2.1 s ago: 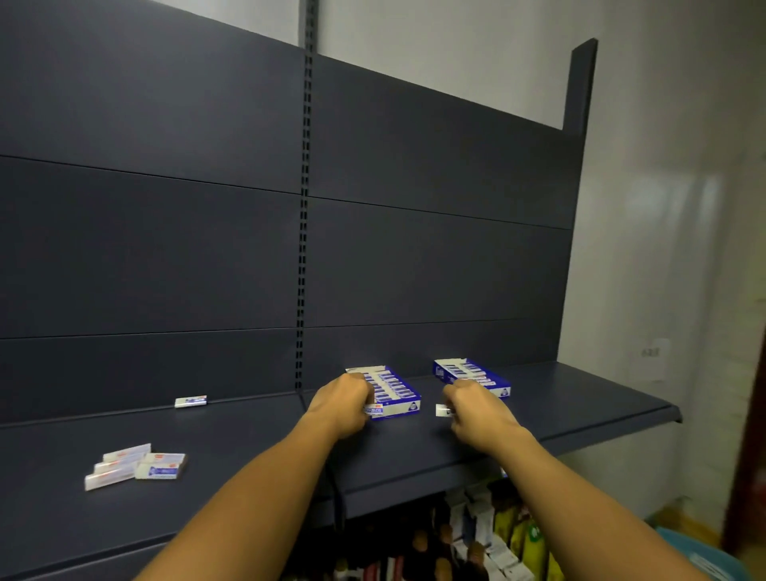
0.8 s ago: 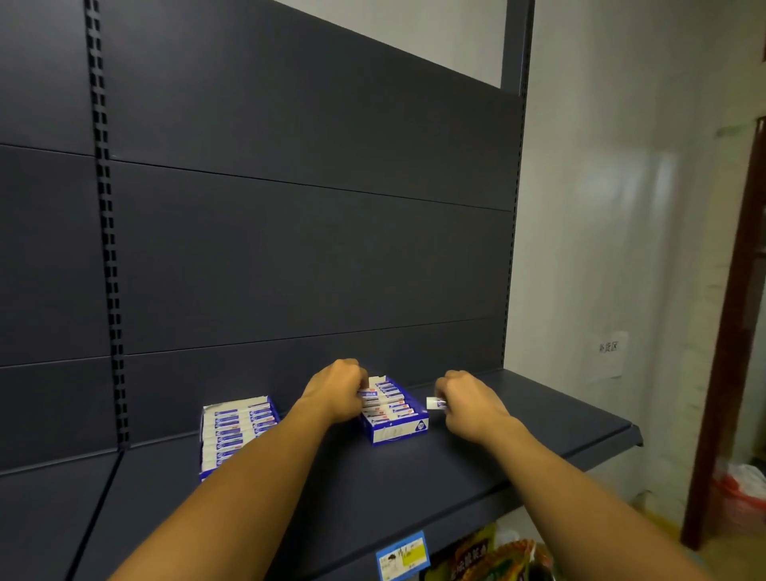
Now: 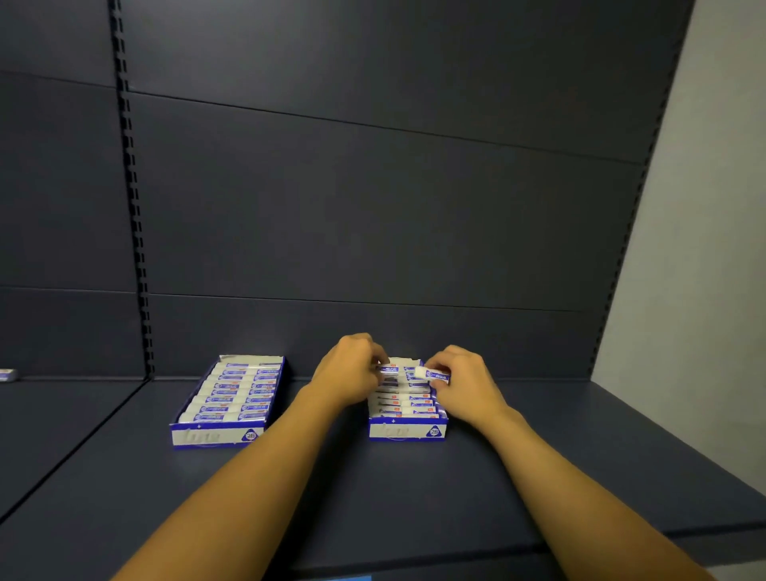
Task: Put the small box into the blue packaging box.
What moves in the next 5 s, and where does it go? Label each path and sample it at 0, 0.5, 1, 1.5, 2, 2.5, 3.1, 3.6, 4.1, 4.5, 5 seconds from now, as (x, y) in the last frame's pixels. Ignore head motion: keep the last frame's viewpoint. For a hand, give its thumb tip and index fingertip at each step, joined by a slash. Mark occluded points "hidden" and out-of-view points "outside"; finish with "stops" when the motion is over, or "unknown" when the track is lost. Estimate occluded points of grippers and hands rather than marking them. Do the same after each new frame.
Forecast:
small white and blue box: (389, 370) (390, 384) (390, 389) (390, 395) (389, 394) (389, 394) hidden hidden hidden hidden hidden
small white and blue box: (431, 375) (419, 383) (418, 388) (418, 390) (417, 393) (413, 393) hidden hidden hidden hidden hidden
left hand: (380, 371)/(386, 358) (384, 387)/(389, 371) (383, 392)/(391, 376) (384, 388)/(389, 376) (384, 388)/(386, 377) (385, 388)/(386, 375) (339, 364)/(340, 357) (181, 390)/(188, 393) outside outside outside
right hand: (430, 384)/(424, 370) (419, 393)/(414, 376) (419, 397)/(412, 379) (416, 397)/(411, 377) (414, 397)/(407, 377) (415, 397)/(414, 394) (418, 383)/(412, 364) (347, 379)/(338, 369) (189, 433)/(182, 432) (1, 494)/(11, 479) outside

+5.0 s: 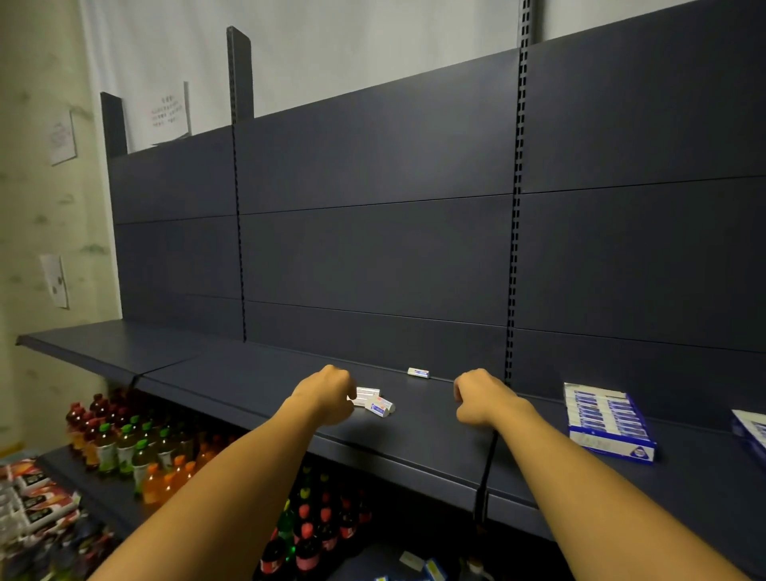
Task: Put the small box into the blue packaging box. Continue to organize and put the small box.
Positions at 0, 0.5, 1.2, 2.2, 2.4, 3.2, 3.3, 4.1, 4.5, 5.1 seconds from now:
small white and blue box: (367, 392) (367, 392) (372, 388) (356, 363) (354, 366) (379, 358) (388, 357) (473, 385) (533, 419) (679, 460)
small white and blue box: (418, 373) (418, 373) (418, 373) (417, 373) (417, 374) (440, 379) (447, 377) (532, 404) (630, 464) outside
left hand: (343, 399)/(352, 393) (350, 372)/(359, 370) (365, 388)/(366, 385) (351, 366)/(356, 363) (348, 370)/(351, 366) (374, 361)/(375, 358) (383, 360)/(383, 356) (459, 382)/(470, 384) (510, 413)/(523, 416) (645, 450)/(668, 452)
right hand: (475, 409)/(465, 404) (460, 375)/(453, 372) (450, 378)/(446, 378) (410, 372)/(414, 364) (413, 373)/(415, 367) (438, 383)/(441, 377) (443, 382)/(447, 376) (529, 409)/(529, 399) (631, 471)/(623, 452) outside

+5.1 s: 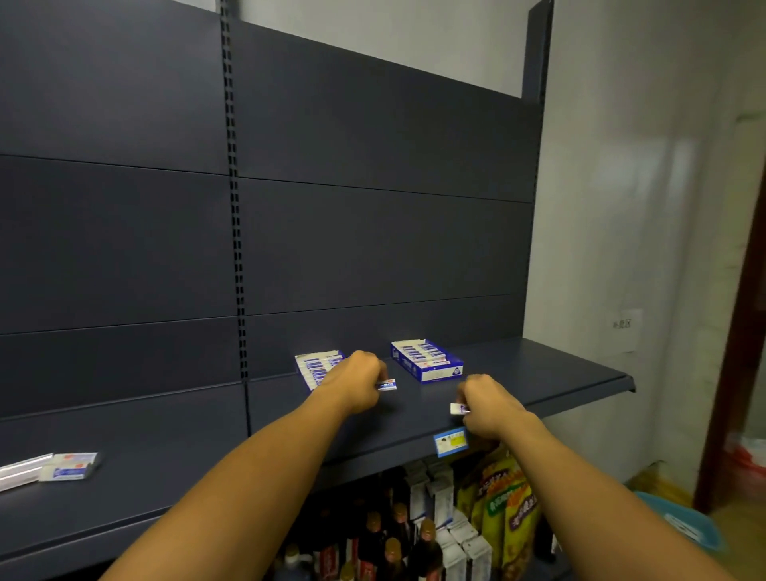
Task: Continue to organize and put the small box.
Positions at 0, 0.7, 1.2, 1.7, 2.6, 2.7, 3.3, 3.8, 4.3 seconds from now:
small white and blue box: (387, 385) (414, 347) (417, 343) (417, 351) (424, 362) (423, 363) (422, 362) (424, 361) hidden
small white and blue box: (460, 409) (463, 357) (446, 344) (438, 340) (443, 348) (444, 348) (442, 355) (442, 355) hidden
left hand: (368, 387)/(380, 382) (409, 351)/(411, 341) (410, 345)/(415, 338) (411, 352)/(415, 346) (423, 360)/(421, 352) (421, 360)/(419, 352) (421, 360)/(419, 351) (423, 360)/(419, 353) (373, 353)/(371, 350)
right hand: (467, 419)/(462, 405) (464, 361)/(460, 354) (444, 350)/(438, 341) (436, 348)/(428, 342) (439, 358)/(430, 347) (439, 357)/(431, 347) (438, 363)/(432, 354) (435, 360)/(430, 354) (422, 345)/(415, 338)

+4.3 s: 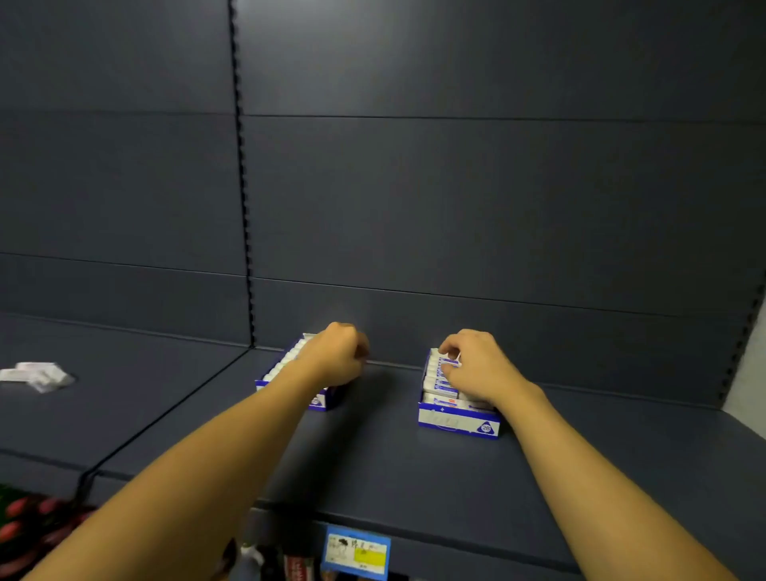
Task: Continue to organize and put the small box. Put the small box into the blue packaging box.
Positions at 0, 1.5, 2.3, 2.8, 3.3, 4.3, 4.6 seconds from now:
small white and blue box: (33, 367) (33, 367) (33, 367) (35, 367) (16, 335) (86, 344) (118, 355)
small white and blue box: (56, 374) (56, 374) (56, 374) (56, 374) (53, 374) (104, 359) (134, 375)
left hand: (358, 357)/(366, 353) outside (9, 352)/(37, 344) (32, 363)/(40, 364) (10, 337)/(25, 330) (82, 347)/(97, 337) (110, 356)/(129, 347)
right hand: (445, 367)/(440, 352) (84, 393)/(96, 381) (100, 342)/(96, 343) (79, 353)/(82, 352) (53, 378)/(65, 373) (98, 376)/(105, 359) (134, 386)/(136, 377)

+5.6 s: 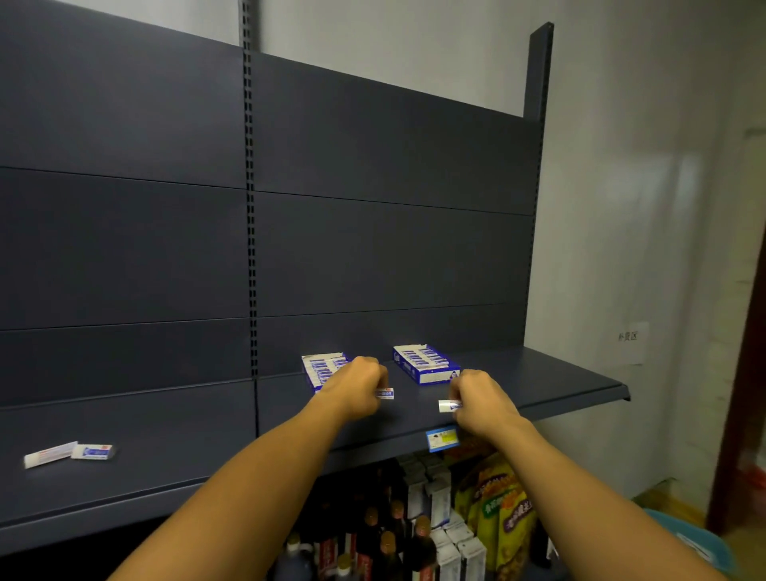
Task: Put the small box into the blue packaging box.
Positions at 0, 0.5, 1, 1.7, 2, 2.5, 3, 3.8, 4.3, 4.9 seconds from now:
small white and blue box: (385, 393) (413, 380) (420, 354) (421, 352) (422, 357) (427, 364) (425, 366) (427, 364) hidden hidden
small white and blue box: (449, 406) (468, 389) (461, 360) (442, 349) (435, 353) (440, 359) (441, 361) (440, 365) hidden hidden
left hand: (375, 396)/(380, 388) (405, 383)/(411, 371) (414, 355)/(418, 346) (417, 355)/(417, 346) (416, 361)/(417, 351) (423, 365)/(425, 358) (423, 369)/(422, 359) (425, 360)/(423, 356) (377, 357)/(375, 357) (264, 373)/(262, 368)
right hand: (454, 411)/(453, 402) (469, 392)/(467, 381) (459, 364)/(461, 355) (443, 354)/(439, 346) (436, 358)/(434, 351) (440, 364)/(437, 354) (440, 366)/(437, 357) (438, 367)/(436, 360) (423, 345)/(420, 339) (373, 360)/(366, 354)

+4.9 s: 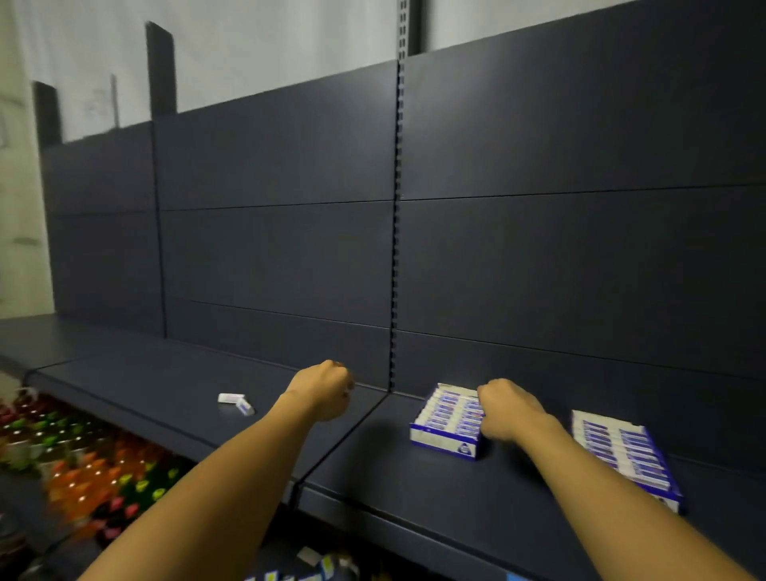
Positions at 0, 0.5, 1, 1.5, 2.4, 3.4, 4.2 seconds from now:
small white and blue box: (230, 398) (230, 398) (230, 398) (230, 398) (222, 392) (268, 393) (355, 443)
small white and blue box: (244, 407) (244, 407) (244, 407) (244, 407) (243, 407) (288, 405) (409, 493)
left hand: (340, 388)/(350, 382) (221, 391)/(231, 387) (177, 392)/(192, 391) (211, 381)/(224, 375) (207, 394)/(223, 383) (252, 397)/(261, 391) (333, 446)/(347, 436)
right hand: (487, 417)/(485, 405) (354, 419)/(357, 415) (290, 409)/(293, 400) (277, 380)/(277, 378) (238, 407)/(246, 400) (281, 417)/(286, 408) (402, 515)/(402, 490)

